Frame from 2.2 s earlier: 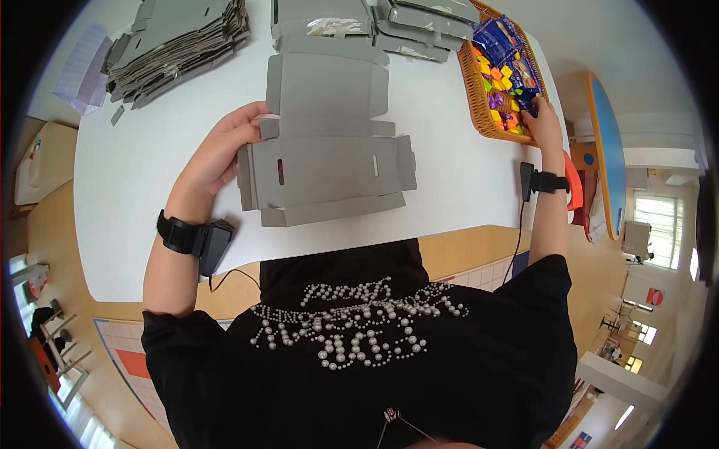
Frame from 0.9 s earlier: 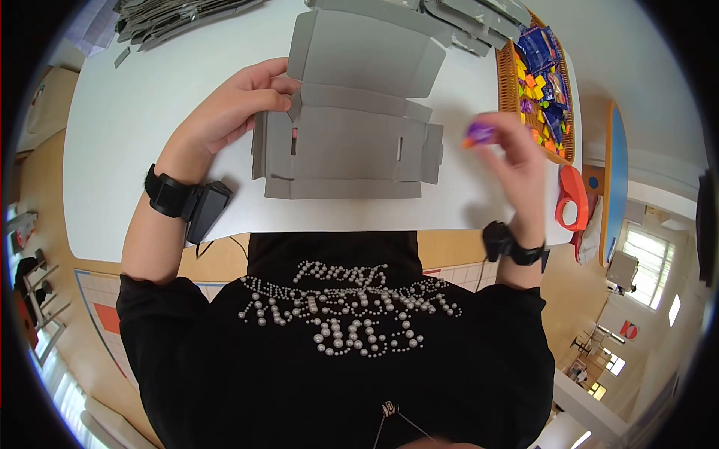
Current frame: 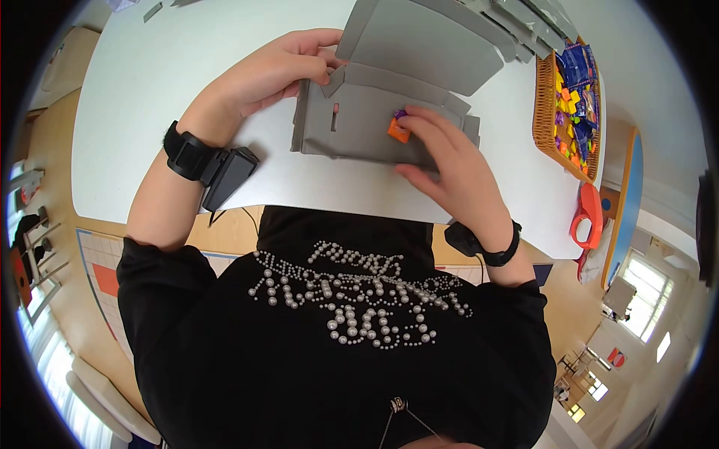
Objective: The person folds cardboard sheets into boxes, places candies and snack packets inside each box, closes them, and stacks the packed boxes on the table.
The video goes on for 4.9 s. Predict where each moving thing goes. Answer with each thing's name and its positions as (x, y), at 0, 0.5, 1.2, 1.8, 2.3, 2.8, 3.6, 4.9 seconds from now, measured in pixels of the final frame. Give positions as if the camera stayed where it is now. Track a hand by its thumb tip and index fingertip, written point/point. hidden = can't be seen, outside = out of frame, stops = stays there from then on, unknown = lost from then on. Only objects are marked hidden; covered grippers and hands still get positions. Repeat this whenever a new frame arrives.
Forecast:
grey cardboard box: (384, 103) (387, 104) (410, 93) (401, 88) (402, 86) (403, 83) (402, 95) (400, 95)
purple and orange wrapped candies: (399, 126) (404, 122) (408, 117) (400, 106) (401, 98) (401, 98) (401, 98) hidden
blue biscuit packet: hidden hidden hidden hidden hidden hidden (583, 132) (403, 103)
left hand: (326, 75)/(363, 45) (326, 47)/(356, 52) (362, 77)/(373, 44) (342, 78)/(356, 28) (329, 70)/(341, 23) (348, 59)/(349, 24) (358, 65)/(360, 30) (361, 52)/(370, 22)
right hand: (402, 171)/(406, 124) (409, 155)/(414, 118) (410, 150)/(416, 112) (404, 146)/(418, 104) (579, 416)/(581, 424) (563, 445)/(574, 448) (581, 148)/(579, 142) (448, 174)/(443, 121)

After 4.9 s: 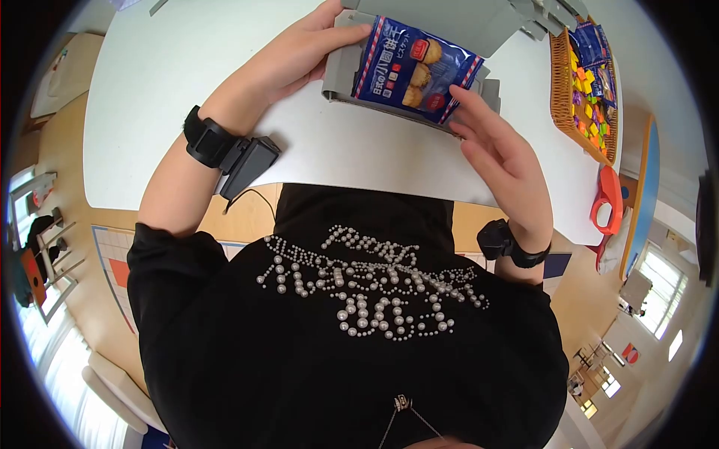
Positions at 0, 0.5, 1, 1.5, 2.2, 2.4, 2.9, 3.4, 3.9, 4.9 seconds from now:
grey cardboard box: (413, 67) (415, 71) (411, 62) (413, 49) (412, 52) (407, 51) (396, 57) (395, 59) (395, 61) (398, 54)
blue biscuit packet: (416, 70) (402, 55) stops
left hand: (371, 24)/outside (352, 47)/outside (354, 29)/(359, 8) (351, 8)/(356, 5) (345, 23)/(352, 8) (345, 24)/(352, 8) (352, 24)/(361, 15) (360, 24)/(369, 18) (366, 25)/(371, 17) (336, 52)/(360, 9)
right hand: (467, 144)/(459, 90) (504, 119)/(515, 81) (479, 152)/(511, 52) (476, 118)/(501, 39) (478, 102)/(522, 50) (474, 112)/(522, 53) (450, 119)/(446, 72) (443, 130)/(457, 94) (448, 120)/(453, 92) (452, 122)/(473, 62)

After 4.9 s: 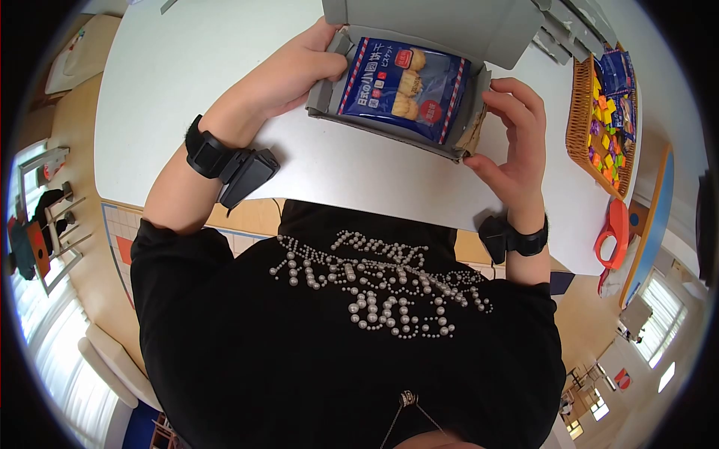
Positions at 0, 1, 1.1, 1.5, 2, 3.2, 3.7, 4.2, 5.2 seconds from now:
grey cardboard box: (407, 79) (417, 74) (422, 72) (424, 78) (420, 91) (430, 84) (426, 91) (423, 93) (426, 87)
left hand: (343, 72)/(372, 23) (341, 5)/(382, 13) (346, 10)/(383, 11) (339, 30)/(365, 26) (322, 23)/(351, 28) (354, 33)/(367, 11) (352, 33)/(363, 16) (342, 22)/(348, 22) (339, 27)/(334, 34)
right hand: (456, 155)/(485, 94) (481, 149)/(503, 70) (485, 142)/(503, 73) (494, 145)/(508, 76) (486, 163)/(494, 80) (479, 115)/(480, 94) (477, 117)/(475, 98) (473, 125)/(474, 99) (466, 127)/(479, 104)

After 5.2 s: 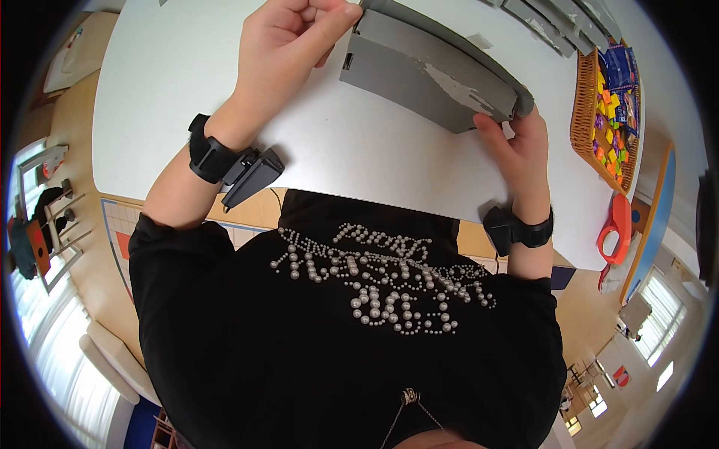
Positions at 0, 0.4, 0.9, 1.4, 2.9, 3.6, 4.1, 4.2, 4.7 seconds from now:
left hand: (340, 13)/(335, 20) (333, 29)/(347, 13) (350, 30)/(357, 8) (359, 29)/outside (361, 32)/(368, 7) (361, 33)/(370, 8) (353, 29)/(347, 24) (355, 27)/(351, 23) (349, 21)/(369, 11)
right hand: (470, 115)/(484, 92) (473, 113)/(487, 89) (477, 110)/(491, 86) (481, 109)/(490, 81) (486, 107)/(493, 80) (487, 108)/(494, 79) (485, 112)/(495, 83) stops

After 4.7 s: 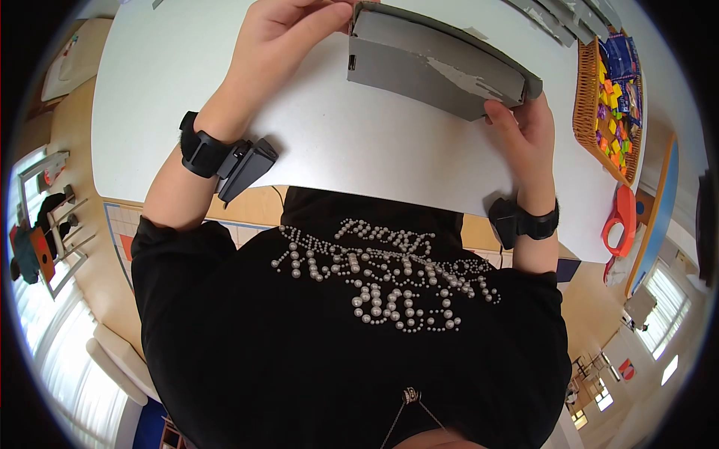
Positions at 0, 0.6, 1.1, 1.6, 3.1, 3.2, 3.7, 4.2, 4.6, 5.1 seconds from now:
grey cardboard box: (438, 65) (432, 72) (427, 68) (415, 72) (404, 86) (403, 87) (389, 94) (387, 104) (385, 99) (379, 104)
left hand: (340, 14)/(360, 3) (360, 57)/(379, 8) (370, 44)/(378, 7) (387, 59)/(388, 5) (370, 43)/(373, 28) (368, 42)/(370, 27) (358, 49)/(361, 38) (355, 50)/(358, 44) outside/(365, 31) outside/(367, 41)
right hand: (482, 104)/(492, 74) (486, 98)/(491, 66) (491, 94)/(514, 58) (481, 92)/(498, 48) (470, 110)/(483, 60) (471, 110)/(482, 62) (455, 119)/(464, 78) (451, 132)/(435, 72) (453, 126)/(438, 80) (442, 112)/(417, 67)

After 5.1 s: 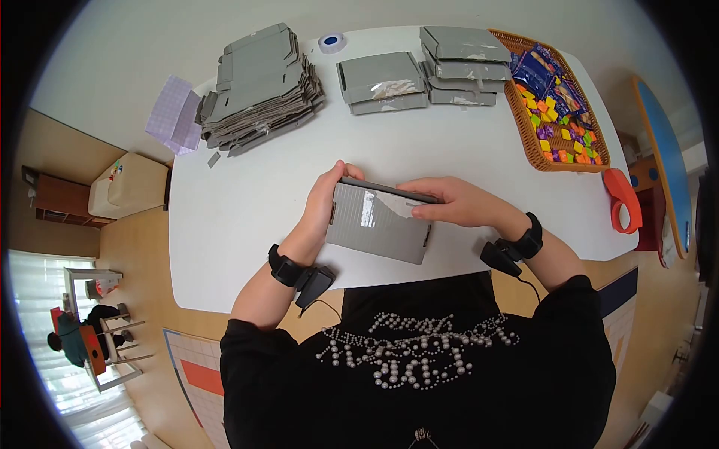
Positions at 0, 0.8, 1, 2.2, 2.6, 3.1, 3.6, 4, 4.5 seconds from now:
grey cardboard box: (381, 220) (362, 50) (365, 64) (385, 113) (391, 196) (390, 203) (389, 202) (387, 213) (384, 224)
left hand: (339, 160)/(362, 184) (323, 155)/(356, 174) (327, 156)/(358, 175) (318, 156)/(336, 142) (370, 182)/(361, 154) (364, 182)/(361, 172) (363, 182)/(366, 171) (367, 189)/(370, 185) (373, 195)/(376, 192)
right hand: (414, 211)/(394, 190) (392, 61)/(368, 41) (399, 77)/(383, 60) (429, 94)/(419, 83) (431, 175)/(422, 164) (438, 183)/(432, 169) (440, 176)/(439, 165) (433, 190)/(425, 174) (418, 207)/(398, 188)

